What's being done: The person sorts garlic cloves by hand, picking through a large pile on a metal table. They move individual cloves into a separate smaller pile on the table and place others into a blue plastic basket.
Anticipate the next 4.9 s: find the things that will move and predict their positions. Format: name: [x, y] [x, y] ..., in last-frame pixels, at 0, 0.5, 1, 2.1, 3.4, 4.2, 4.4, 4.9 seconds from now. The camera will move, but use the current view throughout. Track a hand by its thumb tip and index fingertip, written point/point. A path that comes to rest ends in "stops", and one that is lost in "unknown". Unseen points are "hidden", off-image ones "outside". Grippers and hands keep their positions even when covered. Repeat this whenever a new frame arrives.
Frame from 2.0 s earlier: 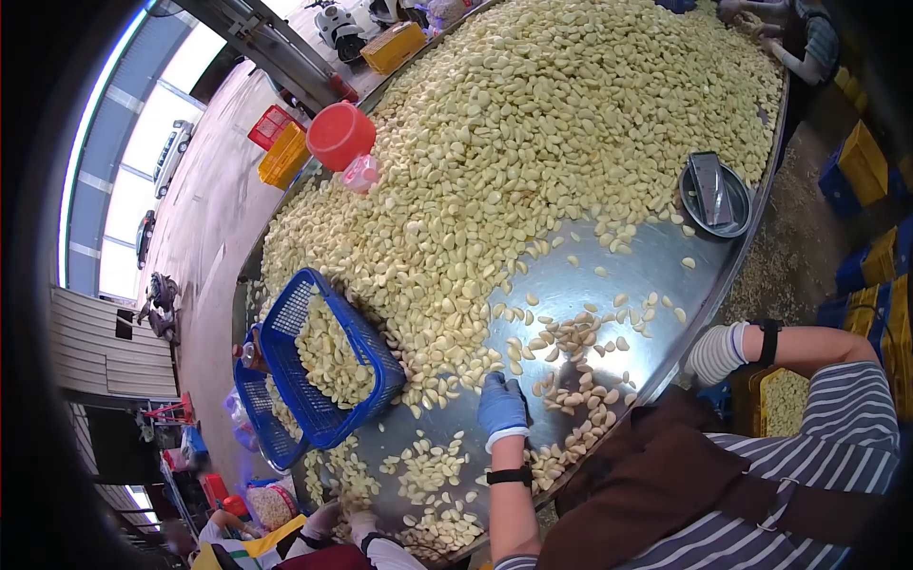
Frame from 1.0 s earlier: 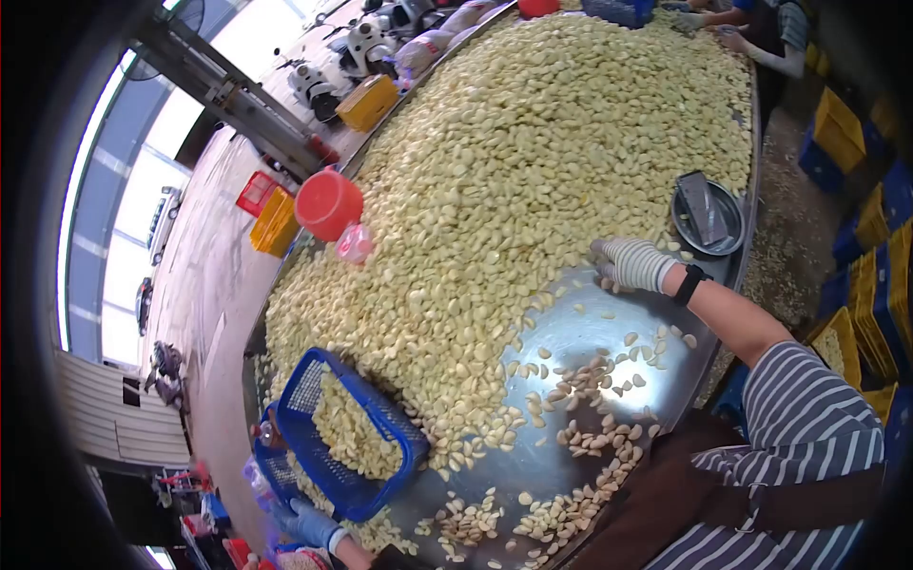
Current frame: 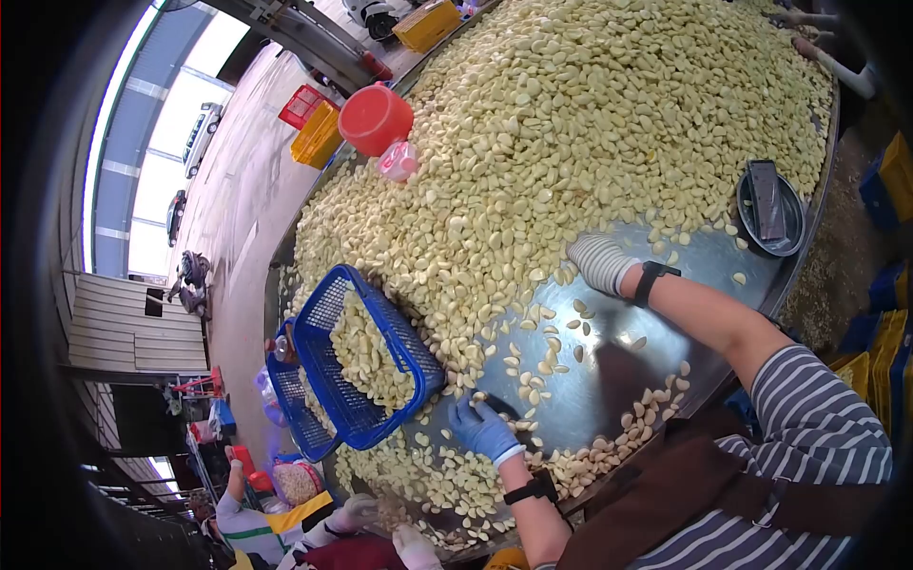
large pile of peeled garlic cloves: [564, 150] [564, 150] [564, 150] [602, 149] [591, 157] [528, 301] stops
left hand: [478, 405]/[460, 400] [486, 396]/[477, 391] [548, 323]/[542, 308] [470, 335]/[462, 314] [540, 219]/[522, 222] [490, 515]/[475, 503] [494, 481]/[473, 464] [457, 443]/[453, 437]
right hand: [585, 260]/[580, 256] [598, 278]/[595, 276] [600, 61]/[587, 49] [554, 287]/[535, 290] [595, 160]/[596, 162] [572, 346]/[558, 339] [556, 409]/[541, 402] [538, 488]/[533, 474]

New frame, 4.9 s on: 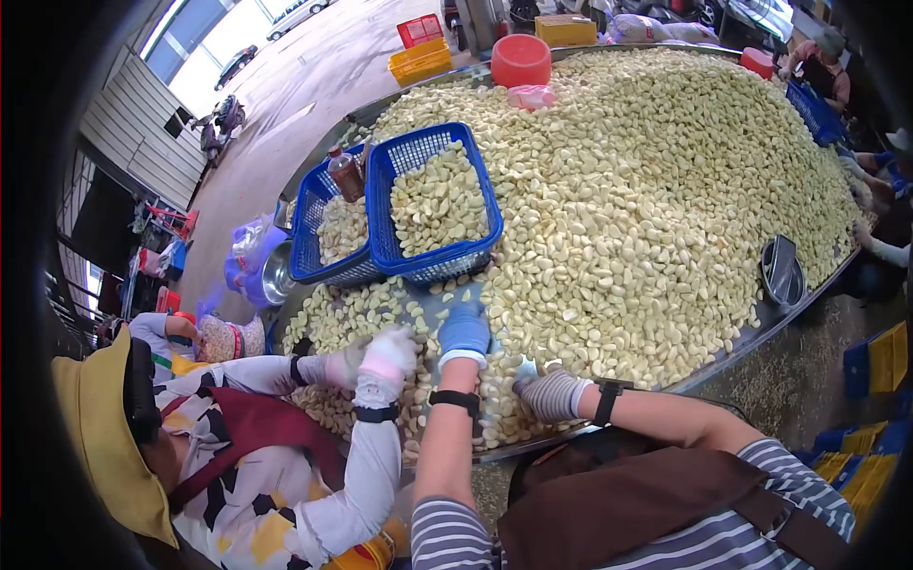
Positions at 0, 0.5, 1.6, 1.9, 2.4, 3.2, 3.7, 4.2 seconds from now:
peeled garlic clove: hidden hidden hidden hidden hidden [498, 316] [360, 223] hidden
left hand: [477, 317]/[472, 314] [499, 347]/[489, 343] [478, 324]/[473, 321] [469, 348]/[466, 347] [474, 350]/[469, 351] [504, 294]/[508, 301] [354, 192]/[369, 198] [588, 409]/[574, 393]
right hand: [536, 396]/[533, 383] [537, 347]/[536, 344] [527, 318]/[524, 311] [530, 310]/[525, 302] [496, 338]/[494, 333] [588, 362]/[590, 358] [589, 373]/[590, 367] [580, 405]/[580, 397]

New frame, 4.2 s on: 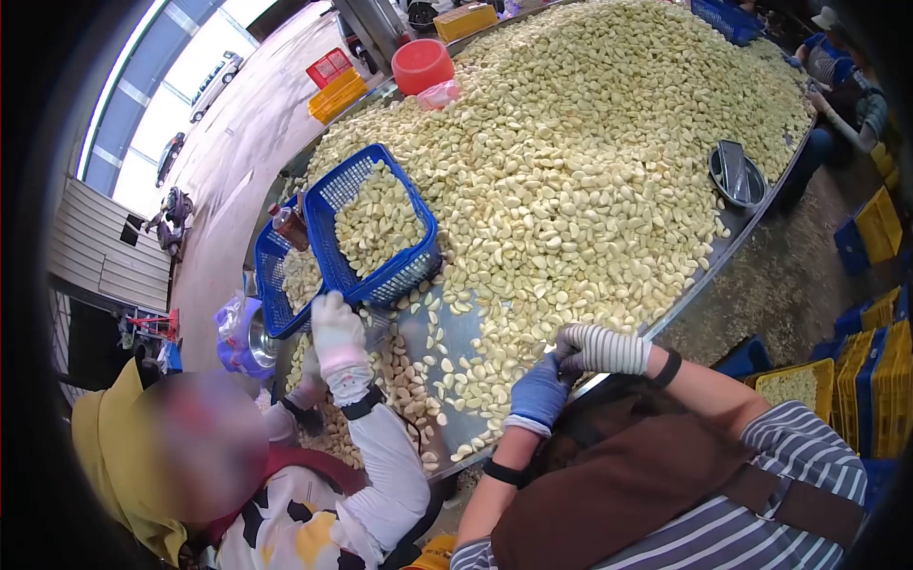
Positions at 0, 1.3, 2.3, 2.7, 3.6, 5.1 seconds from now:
left hand: [574, 368]/[557, 358] [522, 369]/[523, 371] [514, 385]/[516, 378] [550, 363]/[534, 345] [451, 324]/[441, 317] [482, 348]/[479, 341]
right hand: [562, 368]/[560, 360] [592, 347]/[591, 342] [560, 323]/[557, 319] [543, 338]/[546, 340] [609, 366]/[622, 358] [584, 369]/[583, 364]

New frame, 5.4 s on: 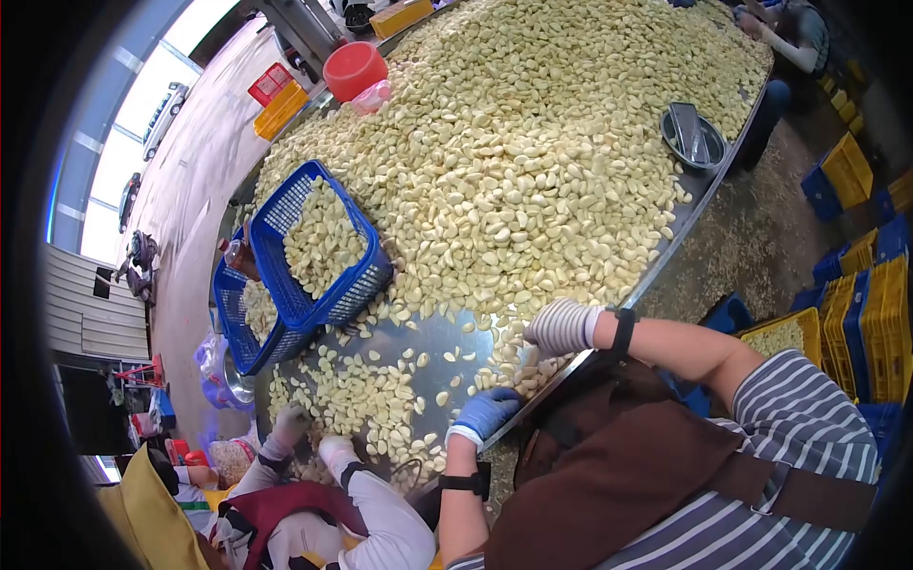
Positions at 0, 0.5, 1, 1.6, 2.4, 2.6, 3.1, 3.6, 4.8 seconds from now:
few peeled garlic cloves: hidden hidden [542, 293] hidden hidden hidden hidden [404, 261] hidden
left hand: [511, 398]/[514, 391] [455, 376]/[453, 376] [520, 338]/[514, 331] [482, 308]/[472, 291] [522, 342]/[519, 339] [514, 352]/[509, 348] [426, 330]/[429, 326] [508, 336]/[488, 336] [435, 360]/[421, 361]
right hand: [545, 348]/[544, 342] [545, 347]/[544, 336] [534, 272]/[517, 289] [511, 273]/[512, 277] [549, 341]/[546, 339] [548, 349]/[546, 344] [539, 347]/[535, 343] [387, 232]/[383, 248] [418, 331]/[419, 327]

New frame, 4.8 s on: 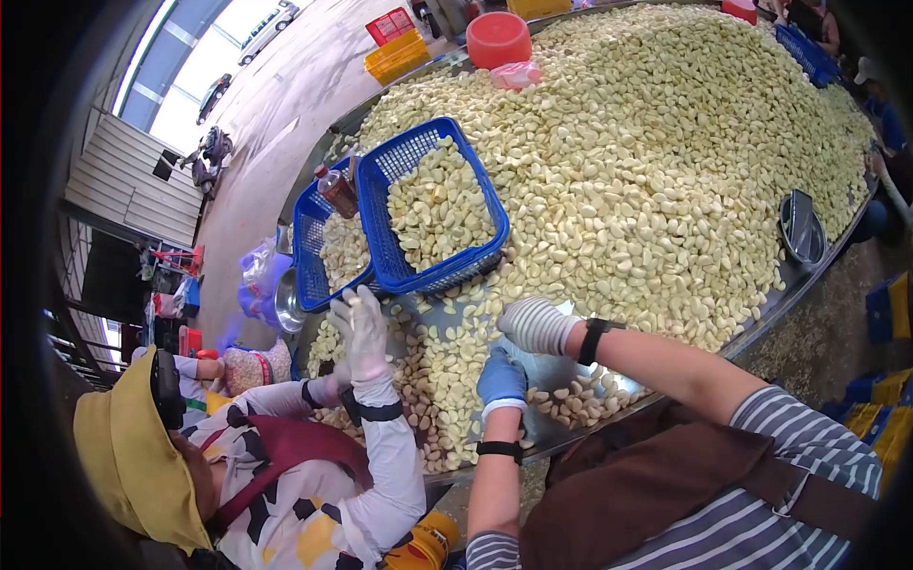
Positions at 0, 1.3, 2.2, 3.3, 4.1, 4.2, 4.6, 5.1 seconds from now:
left hand: [515, 360]/[500, 356] [481, 369]/[474, 364] [567, 371]/[565, 359] [503, 387]/[497, 380] [549, 390]/[555, 379] [583, 397]/[585, 390] [536, 334]/[529, 326] [537, 350]/[537, 352]
right hand: [515, 329]/[515, 325] [532, 331]/[530, 325] [555, 365]/[568, 369] [656, 362]/[654, 343] [620, 337]/[616, 326] [619, 334]/[613, 321] [631, 347]/[621, 331] [566, 272]/[561, 269]

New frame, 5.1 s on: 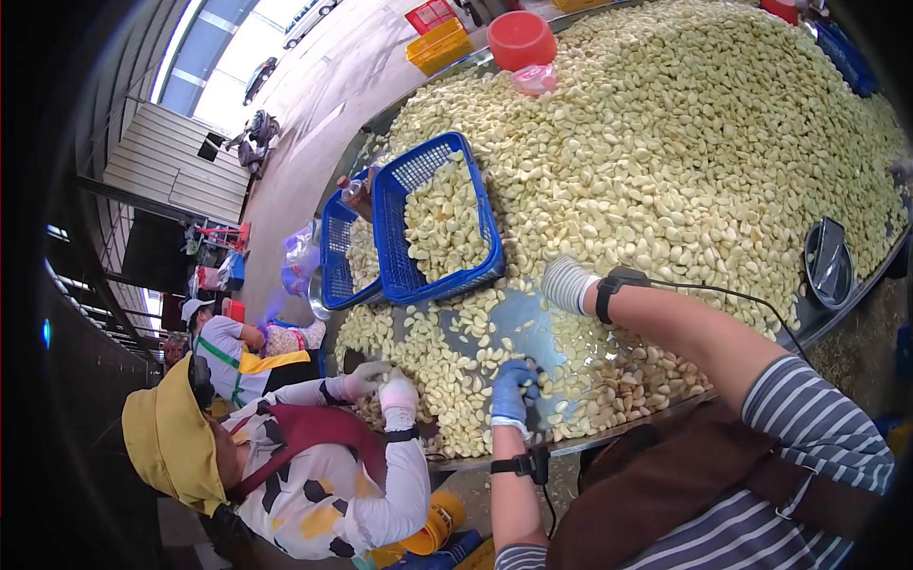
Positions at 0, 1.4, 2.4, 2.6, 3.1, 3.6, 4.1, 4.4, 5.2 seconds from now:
left hand: [524, 366]/[524, 368] [510, 334]/[497, 332] [562, 396]/[557, 389] [610, 371]/[606, 340] [548, 353]/[539, 344] [571, 361]/[565, 352] [613, 367]/[612, 360] [617, 363]/[616, 357] [517, 359]/[506, 356]
right hand: [562, 292]/[560, 288] [612, 312]/[601, 306] [650, 330]/[643, 333] [634, 337]/[636, 332] [631, 346]/[633, 338] [654, 320]/[646, 324] [667, 347]/[665, 341] [649, 365]/[649, 360] [608, 297]/[604, 300]

